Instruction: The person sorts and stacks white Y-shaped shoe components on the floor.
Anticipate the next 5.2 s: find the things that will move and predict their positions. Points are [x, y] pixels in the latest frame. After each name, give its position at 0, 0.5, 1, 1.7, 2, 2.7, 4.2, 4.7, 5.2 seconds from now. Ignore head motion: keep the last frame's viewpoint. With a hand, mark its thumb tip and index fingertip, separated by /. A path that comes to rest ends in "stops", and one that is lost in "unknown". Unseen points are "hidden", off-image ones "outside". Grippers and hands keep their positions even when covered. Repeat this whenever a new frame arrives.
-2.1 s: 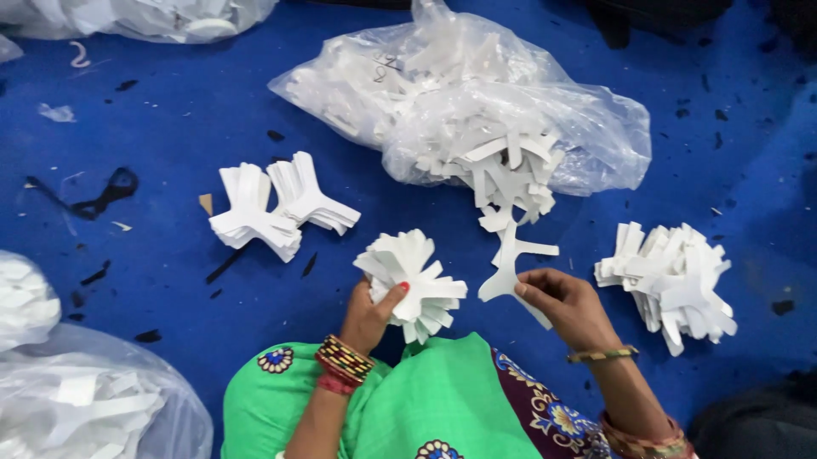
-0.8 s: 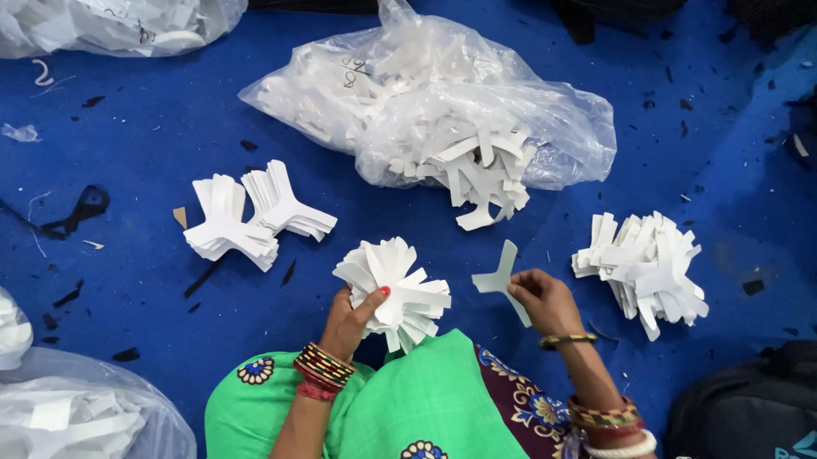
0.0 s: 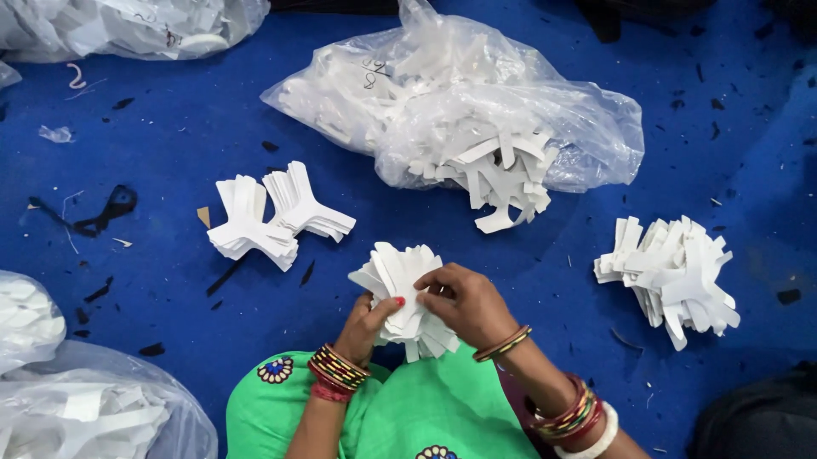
fanned stack of white Y-shaped pieces: [403, 297] [410, 296] [410, 300] [396, 297] [404, 298] [391, 291] [395, 283] stops
white Y-shaped piece: [498, 219] [497, 253] [501, 275] [393, 297] hidden hidden hidden hidden hidden
white Y-shaped piece: hidden hidden hidden hidden hidden [514, 190] [691, 288] stops
white Y-shaped piece: hidden hidden hidden hidden hidden hidden [531, 253] [515, 248] [582, 285]
left hand: [398, 300]/[404, 287] [397, 301]/[405, 283] [400, 301]/[407, 284] [383, 293]/[403, 281] [396, 299]/[401, 278] [383, 290]/[384, 271] [394, 287]/[392, 267] stops
right hand: [425, 294]/[425, 285] [519, 265]/[516, 263] [512, 288]/[511, 276] [418, 314]/[398, 293] [441, 263]/[438, 245] [530, 220]/[513, 196] [715, 303]/[738, 289] [508, 257]/[518, 239] [599, 289]/[605, 280]

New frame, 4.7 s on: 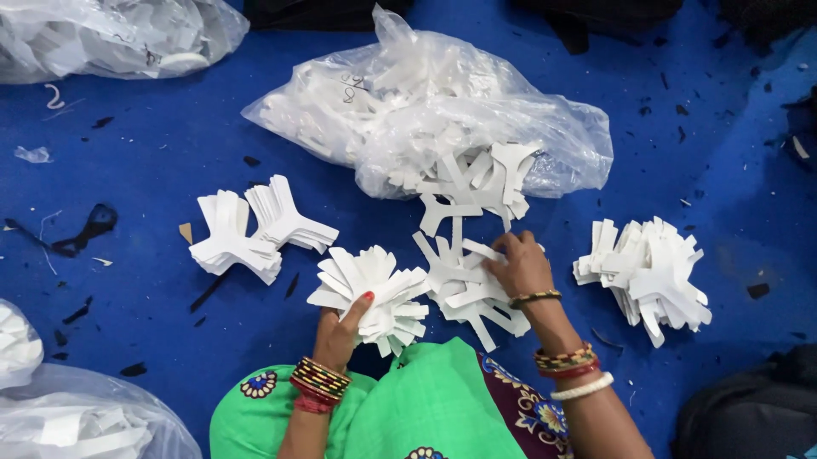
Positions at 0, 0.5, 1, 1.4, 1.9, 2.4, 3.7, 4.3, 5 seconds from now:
fanned stack of white Y-shaped pieces: [371, 297] [375, 297] [369, 305] [376, 308] [379, 307] [377, 308] [358, 300] [349, 298] [368, 304]
white Y-shaped piece: [495, 255] [559, 288] [382, 305] [389, 308] hidden hidden hidden hidden hidden
white Y-shaped piece: [483, 289] [483, 289] [483, 289] [483, 289] [490, 293] [501, 281] [670, 276] stops
white Y-shaped piece: hidden hidden hidden hidden hidden hidden [486, 290] [462, 264] [411, 295]
left hand: [369, 298]/[369, 282] [374, 300]/[375, 281] [369, 312]/[371, 295] [382, 315]/[381, 296] [373, 311]/[369, 292] [377, 312]/[376, 296] [355, 305]/[352, 288] [346, 302]/[346, 288] [374, 310]/[375, 300]
right hand: [490, 265]/[498, 247] [577, 291]/[582, 282] [400, 315]/[397, 307] [408, 322]/[407, 310] [490, 267]/[488, 248] [522, 277]/[522, 269] [490, 289]/[489, 279] [463, 278]/[467, 262] [430, 305]/[430, 296]

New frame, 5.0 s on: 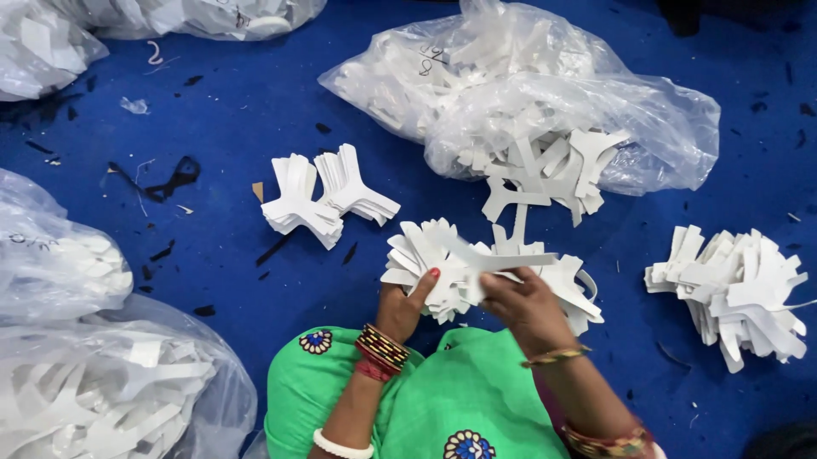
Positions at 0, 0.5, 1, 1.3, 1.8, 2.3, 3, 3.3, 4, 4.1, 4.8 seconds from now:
fanned stack of white Y-shaped pieces: [429, 268] [430, 265] [417, 255] [416, 254] [419, 252] [418, 255] [419, 255] [418, 255] [421, 254] [420, 255] [415, 258]
white Y-shaped piece: [472, 265] [437, 264] hidden hidden hidden hidden hidden hidden hidden hidden hidden
white Y-shaped piece: hidden hidden hidden hidden [572, 260] [542, 254] [649, 281] [625, 274] [789, 268] [776, 285] [762, 295]
left hand: [435, 274]/[435, 265] [438, 274]/[434, 266] [416, 257]/[413, 248] [418, 257]/[414, 246] [423, 254]/[412, 237] [421, 255]/[415, 242] [423, 255]/[418, 244] [422, 256]/[415, 243] [424, 255]/[417, 244] [424, 257]/[417, 245] [417, 260]/[413, 250]
right hand: [492, 277]/[491, 269] [448, 278]/[453, 285] [567, 291]/[538, 269] [549, 286]/[527, 271] [550, 292]/[546, 289] [546, 282]/[537, 271] [712, 271]/[709, 254] [635, 281]/[617, 261] [808, 274]/outside [796, 286]/[805, 283] [690, 307]/[714, 297]

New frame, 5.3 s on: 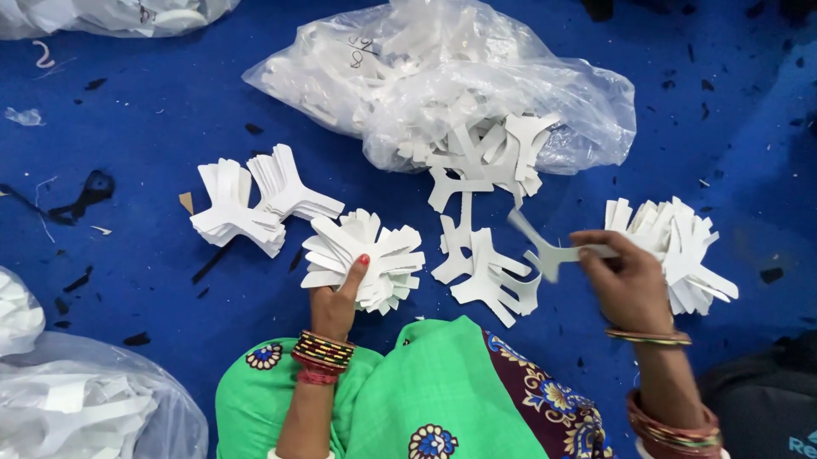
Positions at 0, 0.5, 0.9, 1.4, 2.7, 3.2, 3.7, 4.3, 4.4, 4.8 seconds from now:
fanned stack of white Y-shaped pieces: [363, 260] [371, 260] [372, 259] [371, 259] [377, 259] [378, 267] [389, 283] [367, 264] [367, 263] [376, 263]
white Y-shaped piece: [549, 256] [541, 256] [698, 245] [693, 243] hidden hidden hidden hidden hidden hidden
white Y-shaped piece: [480, 286] [480, 286] [480, 286] [487, 279] [689, 247] stops
white Y-shaped piece: hidden hidden hidden hidden [489, 285] [483, 277] [395, 277] hidden hidden hidden
left hand: [365, 260]/[363, 252] [373, 261]/[370, 254] [374, 259]/[371, 252] [372, 260]/[369, 252] [378, 262]/[377, 258] [379, 268]/[375, 255] [379, 280]/[389, 269] [359, 267]/[359, 251] [359, 265]/[361, 251] [369, 265]/[370, 251]
right hand: [580, 256]/[575, 238] [580, 267]/[579, 254] [721, 278]/[739, 265] [486, 297]/[497, 284] [503, 303]/[509, 285] [498, 306]/[500, 297] [420, 281]/[420, 267] [453, 275]/[469, 245] [471, 267]/[482, 245] [522, 301]/[514, 289]

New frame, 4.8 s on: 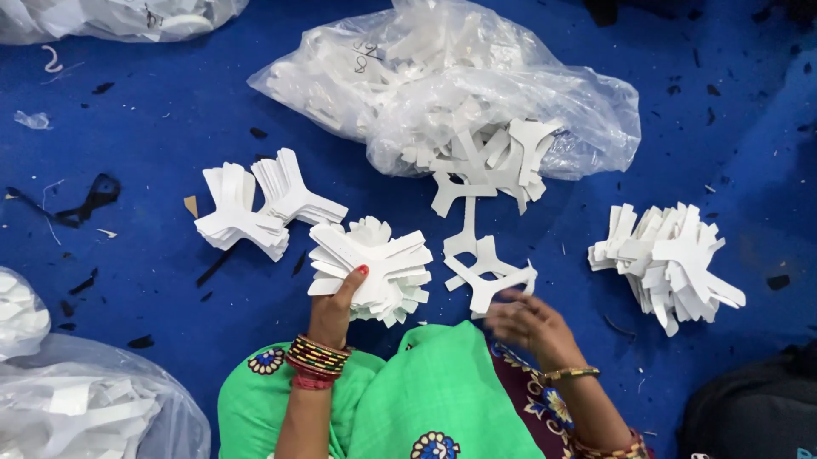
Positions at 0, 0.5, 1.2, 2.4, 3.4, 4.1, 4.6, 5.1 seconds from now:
white Y-shaped piece: [485, 291] [485, 291] [482, 292] [541, 275] [670, 236] hidden hidden hidden
white Y-shaped piece: hidden hidden hidden [528, 305] [546, 304] [530, 303] [554, 301] [650, 220]
right hand: [516, 304]/[508, 293] [487, 264]/[486, 239] [502, 292]/[499, 275] [579, 292]/[580, 286] [556, 292]/[573, 263] [521, 313]/[521, 291] [575, 305]/[571, 307] [630, 299]/[621, 297]

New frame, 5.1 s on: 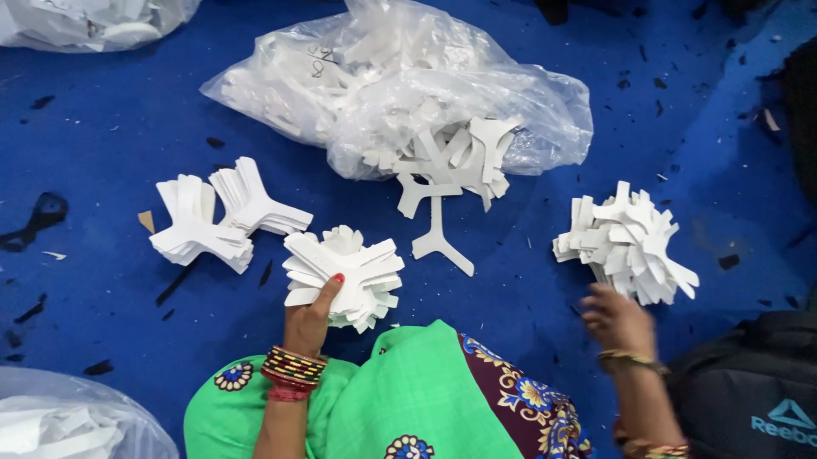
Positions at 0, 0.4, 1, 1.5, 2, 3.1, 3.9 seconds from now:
fanned stack of white Y-shaped pieces: [342, 277] [340, 283] [340, 284] [344, 282] [346, 288] [323, 278] [315, 269]
white Y-shaped piece: [434, 240] [432, 245] [502, 263] [481, 267] [392, 277] hidden hidden
bunch of loose white Y-shaped pieces: hidden hidden [460, 166] [460, 166] [460, 166] [446, 177] [435, 226]
left hand: [338, 280]/[339, 271] [334, 287]/[336, 280] [335, 286]/[339, 277] [338, 287]/[341, 280] [339, 284]/[347, 274] [265, 277]/[254, 258] [311, 270]/[311, 259]
right hand: [600, 290]/[592, 288] [446, 259]/[454, 247] [499, 282]/[511, 283] [490, 277]/[491, 255] [413, 289]/[411, 285] [427, 110]/[435, 86] [441, 277]/[448, 232]

